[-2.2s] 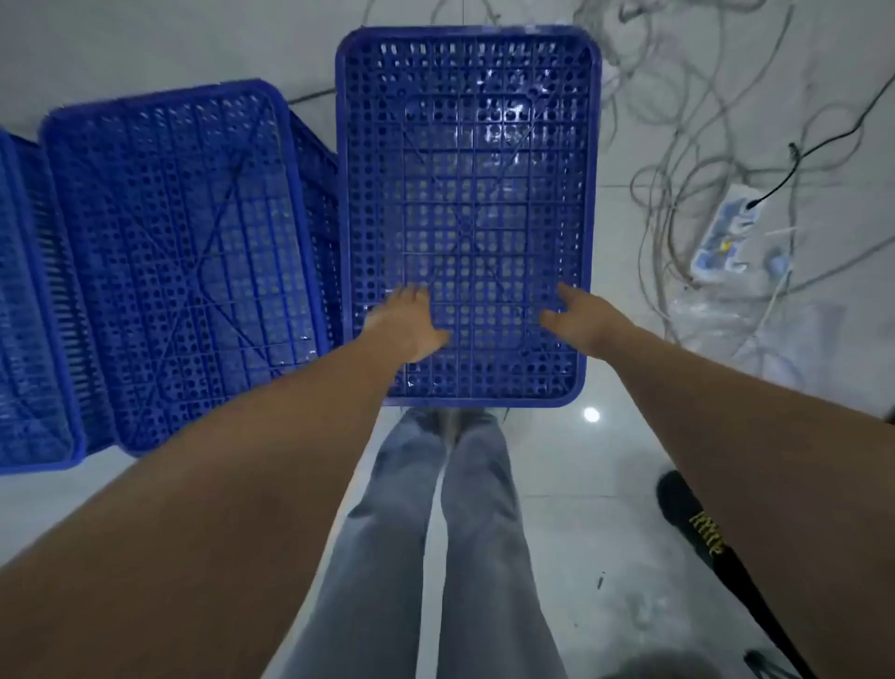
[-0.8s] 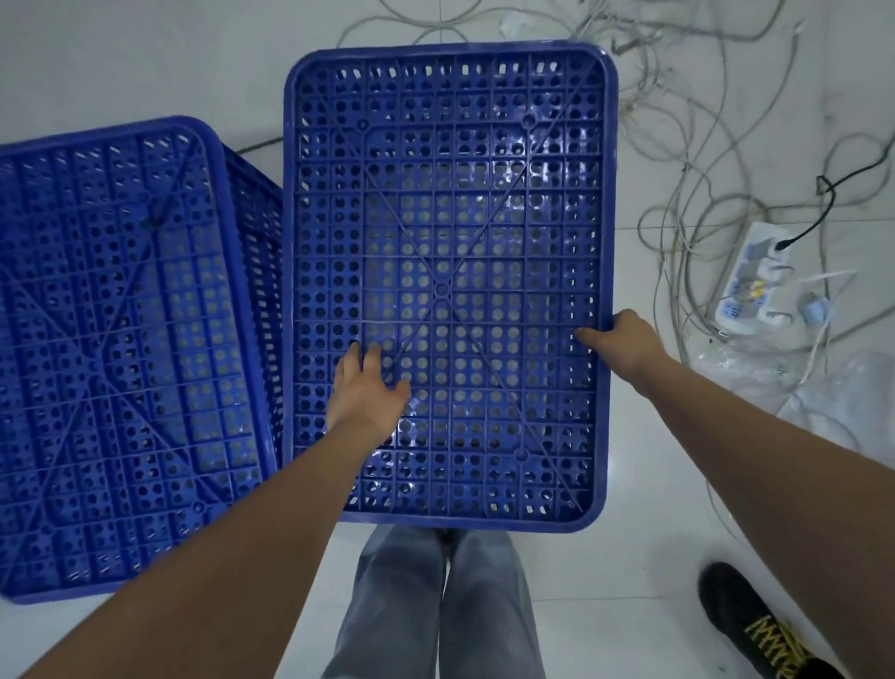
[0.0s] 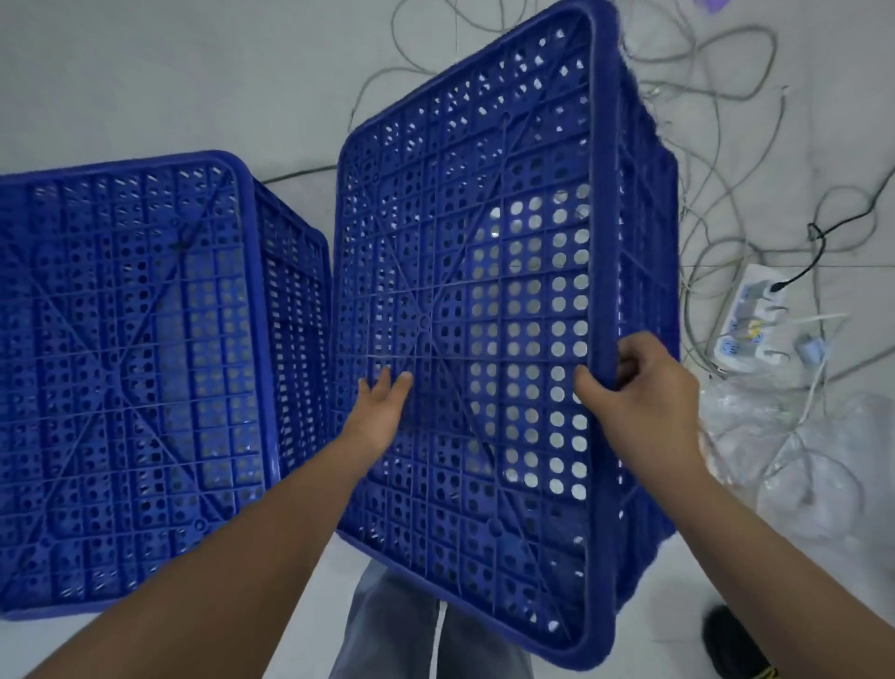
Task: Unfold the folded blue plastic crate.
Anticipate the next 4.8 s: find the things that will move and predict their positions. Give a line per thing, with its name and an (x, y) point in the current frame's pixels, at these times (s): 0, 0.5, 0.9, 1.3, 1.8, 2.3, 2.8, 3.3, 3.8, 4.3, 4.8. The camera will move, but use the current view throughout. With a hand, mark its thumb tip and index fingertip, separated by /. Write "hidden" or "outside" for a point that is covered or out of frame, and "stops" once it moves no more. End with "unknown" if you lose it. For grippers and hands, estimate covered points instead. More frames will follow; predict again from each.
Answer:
blue perforated plastic crate: (496, 329) (541, 303) (547, 305) (552, 304) (552, 311) (531, 322) (515, 361) (535, 372) (551, 377) (555, 376) (572, 364)
left hand: (411, 369)/(386, 362) (434, 351)/(417, 351) (413, 366)/(439, 374) (418, 376)/(439, 375) (426, 339)/(421, 324) (395, 352)/(388, 344) (369, 384)/(362, 375) (402, 392)/(389, 374) (454, 370)/(416, 358) (485, 319)/(478, 323) (471, 382)/(464, 344)
right hand: (575, 366)/(605, 370) (484, 325)/(515, 332) (413, 345)/(435, 336) (413, 353)/(429, 342) (687, 289)/(694, 309) (676, 322)/(676, 351) (659, 386)/(684, 427) (687, 416)/(678, 452) (614, 452)/(629, 464) (490, 443)/(509, 457) (457, 435)/(473, 438)

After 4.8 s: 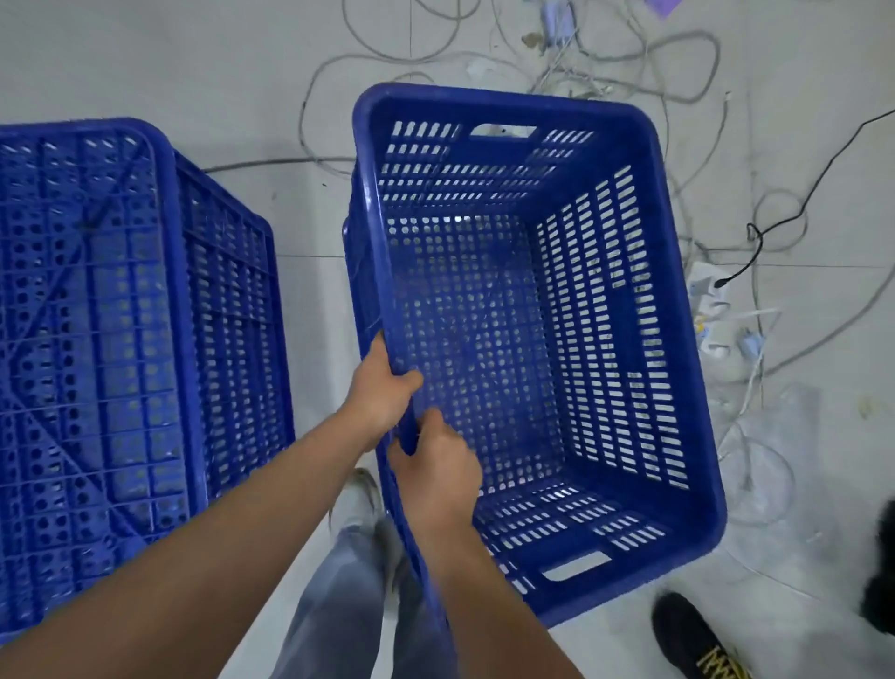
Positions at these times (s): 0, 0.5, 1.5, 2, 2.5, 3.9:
blue perforated plastic crate: (520, 357) (487, 348) (484, 349) (477, 357) (480, 367) (478, 396)
left hand: (416, 377)/(409, 337) (358, 372)/(351, 355) (361, 335)/(354, 288) (356, 362)/(346, 309) (362, 454)/(343, 389) (376, 466)/(362, 465)
right hand: (400, 433)/(417, 437) (382, 470)/(370, 458) (443, 592)/(445, 564) (459, 603)/(458, 577) (552, 627)/(538, 585) (665, 524)/(651, 491)

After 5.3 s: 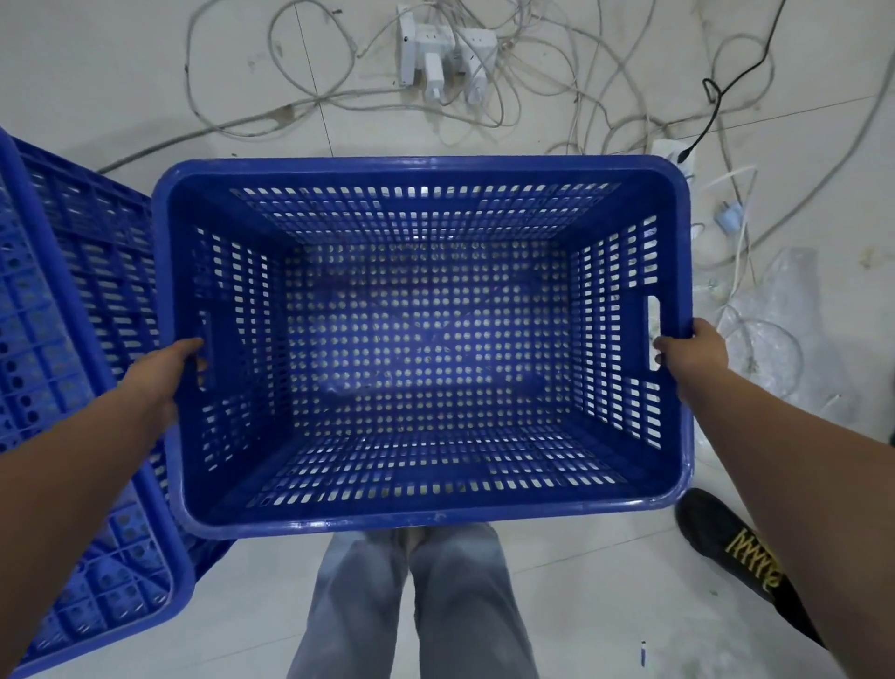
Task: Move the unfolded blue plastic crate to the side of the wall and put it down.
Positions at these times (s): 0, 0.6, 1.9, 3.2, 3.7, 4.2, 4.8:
blue perforated plastic crate: (427, 343) (420, 377) hidden hidden hidden hidden hidden
left hand: (200, 337)/(209, 355) outside unknown
right hand: (662, 341)/(668, 330) (837, 275)/(834, 251) unknown

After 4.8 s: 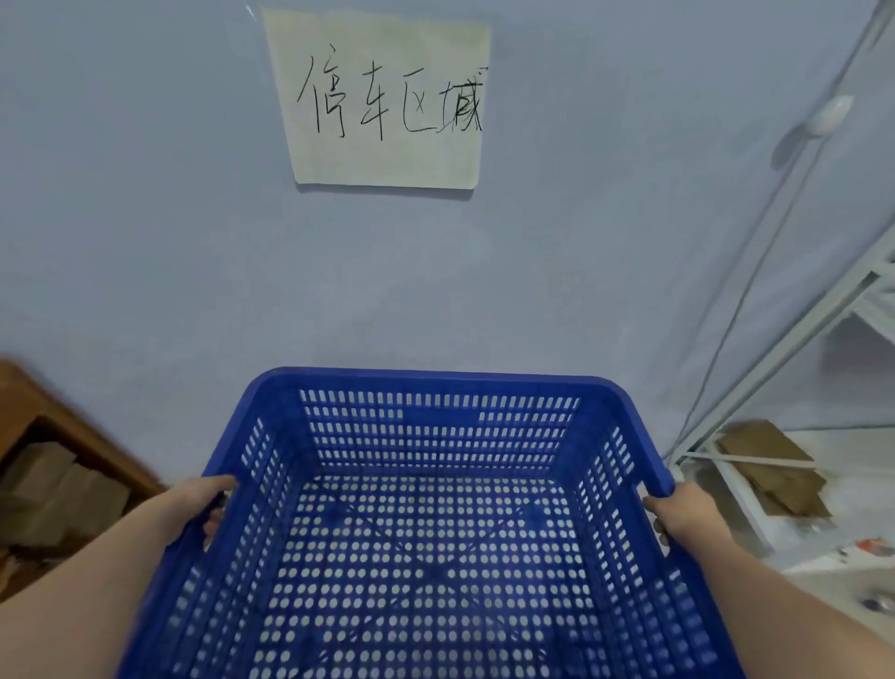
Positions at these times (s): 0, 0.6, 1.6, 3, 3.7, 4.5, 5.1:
blue perforated plastic crate: (435, 546) (429, 545) (421, 579) (414, 550) (433, 538) stops
left hand: (231, 491)/(215, 506) (279, 482)/(270, 502) (303, 536)/(299, 549) (330, 519)/(308, 524) (443, 427)/(437, 420) outside unknown
right hand: (643, 500)/(656, 506) (581, 465)/(586, 471) (525, 533)/(529, 539) (509, 502)/(518, 506) (516, 455)/(524, 442) outside unknown

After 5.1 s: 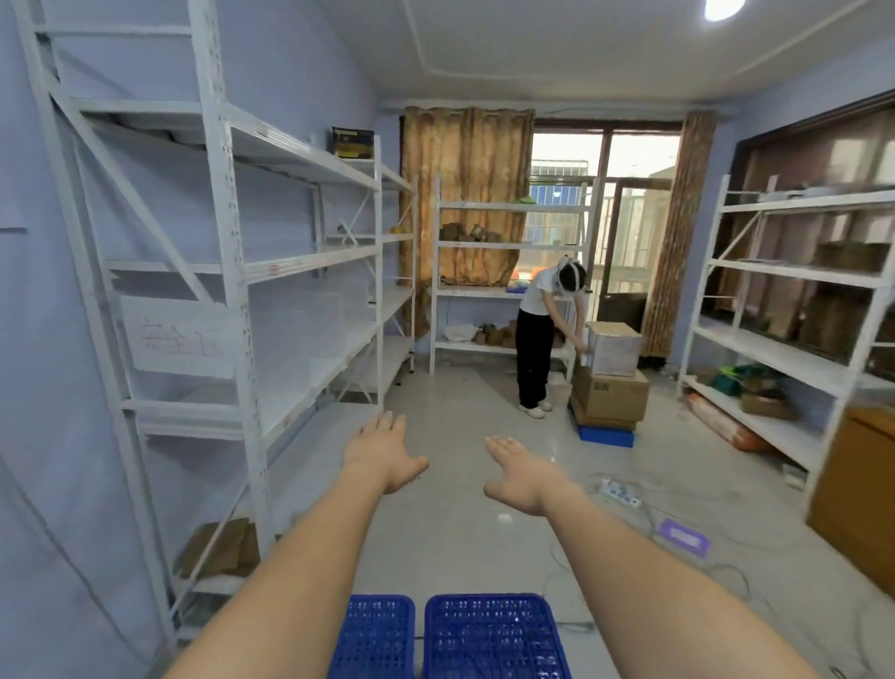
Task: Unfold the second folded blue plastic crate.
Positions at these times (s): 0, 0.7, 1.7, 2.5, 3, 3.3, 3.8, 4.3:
blue perforated plastic crate: (494, 644) (494, 644) (494, 644) outside outside outside outside outside
left hand: (424, 452)/(400, 408) (507, 436)/(492, 409) outside/(491, 656) outside outside outside outside outside
right hand: (484, 481)/(486, 432) (566, 437)/(580, 406) (563, 674)/(575, 650) outside outside outside outside outside

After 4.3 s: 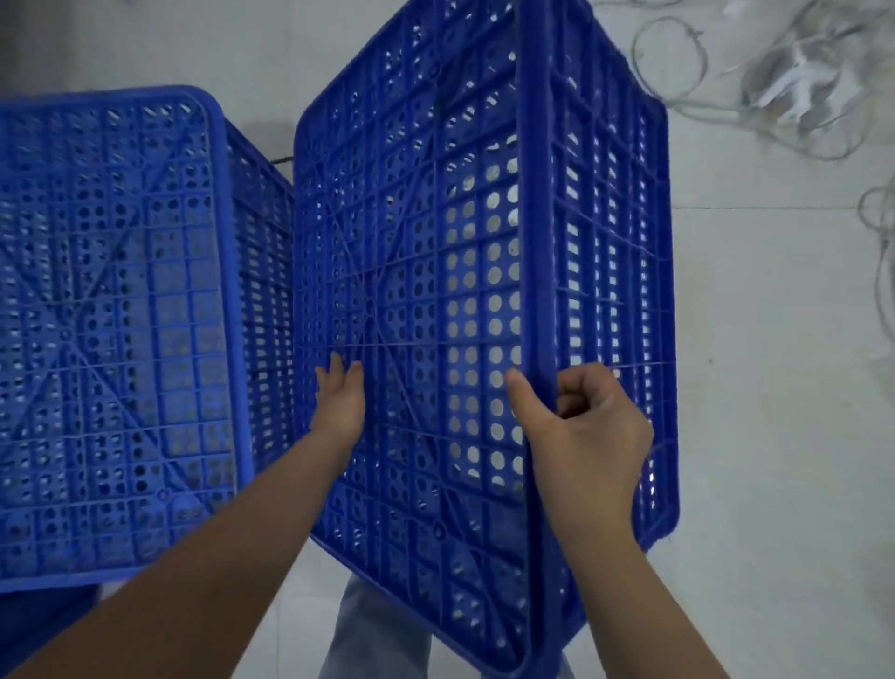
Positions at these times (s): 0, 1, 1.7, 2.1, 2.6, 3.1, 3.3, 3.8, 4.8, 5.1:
blue perforated plastic crate: (475, 319) (485, 312) (488, 307) (499, 321) (524, 349) (503, 327) (501, 337) (498, 337) (513, 324) (517, 316)
left hand: (358, 359)/(331, 348) (383, 342)/(393, 349) (371, 336)/(353, 319) (358, 342)/(339, 331) (382, 377)/(349, 331) (346, 350)/(308, 305) (355, 346)/(324, 310) (414, 255)/(381, 246) (395, 309)/(364, 237) (391, 352)/(394, 304)
right hand: (514, 371)/(549, 410) (344, 429)/(380, 431) (630, 248)/(628, 287) (640, 262)/(642, 307) (651, 309)/(641, 350) (588, 317)/(593, 340) (539, 324)/(555, 333) (361, 373)/(386, 362) (387, 421)/(414, 404) (393, 419)/(418, 396)

